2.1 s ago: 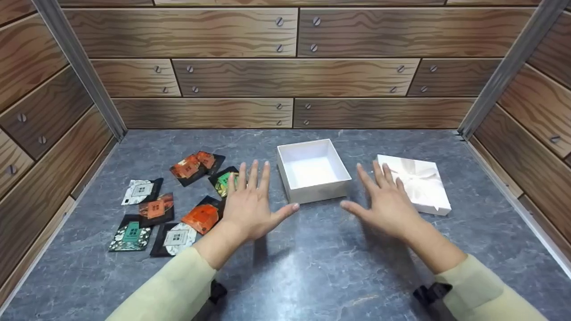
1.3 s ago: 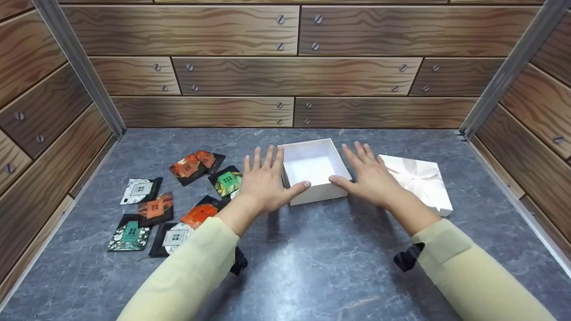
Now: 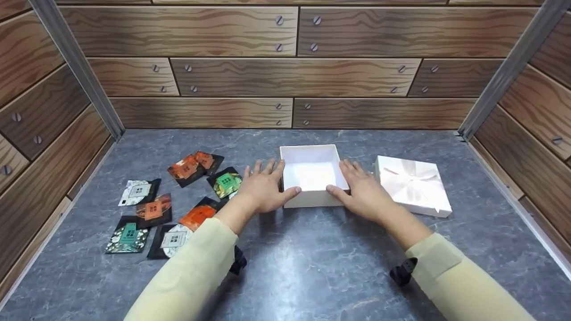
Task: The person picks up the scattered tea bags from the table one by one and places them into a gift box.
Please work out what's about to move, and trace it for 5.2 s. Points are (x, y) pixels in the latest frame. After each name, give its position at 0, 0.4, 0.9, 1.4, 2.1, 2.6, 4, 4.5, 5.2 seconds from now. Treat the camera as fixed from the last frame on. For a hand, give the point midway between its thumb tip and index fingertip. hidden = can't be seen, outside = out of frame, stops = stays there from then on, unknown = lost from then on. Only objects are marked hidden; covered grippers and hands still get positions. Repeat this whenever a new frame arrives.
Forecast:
open white gift box: (312, 176) (313, 182) (312, 190) (312, 196) (313, 201) stops
right hand: (342, 178) (343, 186) (343, 195) unknown

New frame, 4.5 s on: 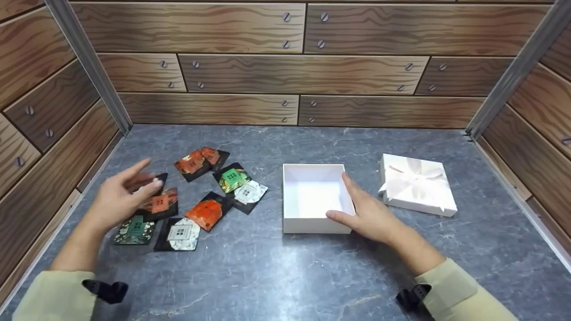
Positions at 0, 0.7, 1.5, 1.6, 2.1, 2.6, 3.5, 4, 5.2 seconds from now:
teal floral tea bag: (136, 229) (136, 229) (138, 227) (138, 227) (140, 228) (143, 228) (139, 221) (157, 190) (314, 180)
left hand: (168, 175) (143, 216) (146, 226) (147, 226) (148, 225) (151, 227) (144, 213) (161, 183) (316, 177)

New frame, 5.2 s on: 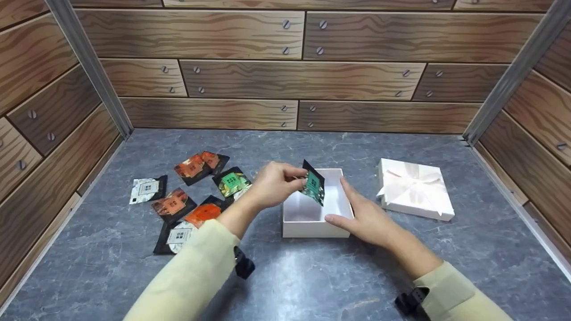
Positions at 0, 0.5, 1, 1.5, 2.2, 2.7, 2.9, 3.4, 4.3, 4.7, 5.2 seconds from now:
teal floral tea bag: (312, 184) (324, 189) (325, 195) (326, 198) stops
left hand: (315, 181) (328, 190) (328, 199) (323, 206) (313, 176) (245, 159) (208, 162) (164, 178) (173, 204) (177, 206) (180, 209)

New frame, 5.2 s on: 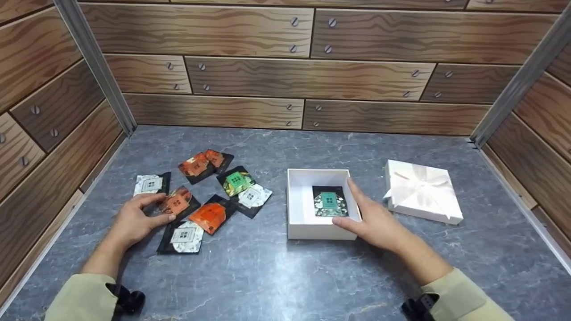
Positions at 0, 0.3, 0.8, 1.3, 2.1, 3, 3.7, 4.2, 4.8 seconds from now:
reddish-brown tea bag: (178, 203) (178, 203) (176, 205) (176, 205) (172, 202) (174, 185) (254, 163) (310, 168) (327, 176)
left hand: (183, 208) (183, 208) (183, 208) (183, 207) (176, 203) (181, 187) (258, 168) (312, 172) (330, 178)

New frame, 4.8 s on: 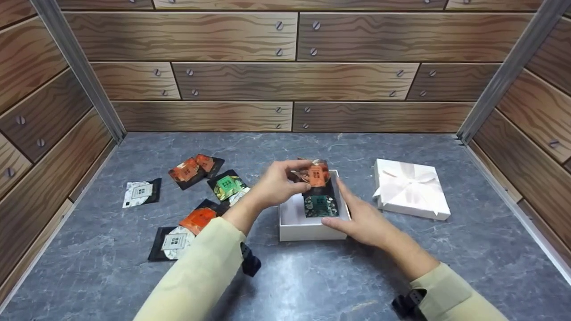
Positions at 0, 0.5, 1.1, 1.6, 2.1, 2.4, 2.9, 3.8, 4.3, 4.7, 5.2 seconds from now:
reddish-brown tea bag: (315, 177) (320, 189) (321, 193) (320, 197) stops
left hand: (319, 179) (325, 189) (327, 193) (326, 197) (325, 201) (323, 193) (285, 161) (185, 180) (178, 206) (181, 225) (184, 230)

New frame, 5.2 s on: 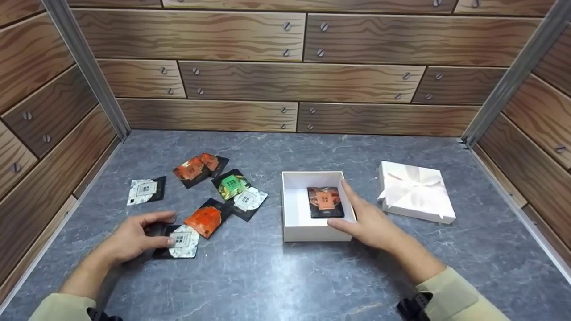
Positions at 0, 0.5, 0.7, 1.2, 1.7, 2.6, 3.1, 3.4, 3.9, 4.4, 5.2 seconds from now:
white and black tea bag: (178, 242) (178, 242) (178, 243) (177, 242) (169, 233) (166, 203) (201, 188) (235, 174) (281, 159) (312, 178) (329, 196)
left hand: (188, 229) (191, 232) (192, 233) (189, 236) (183, 224) (178, 200) (214, 186) (241, 171) (286, 162) (316, 178) (333, 194)

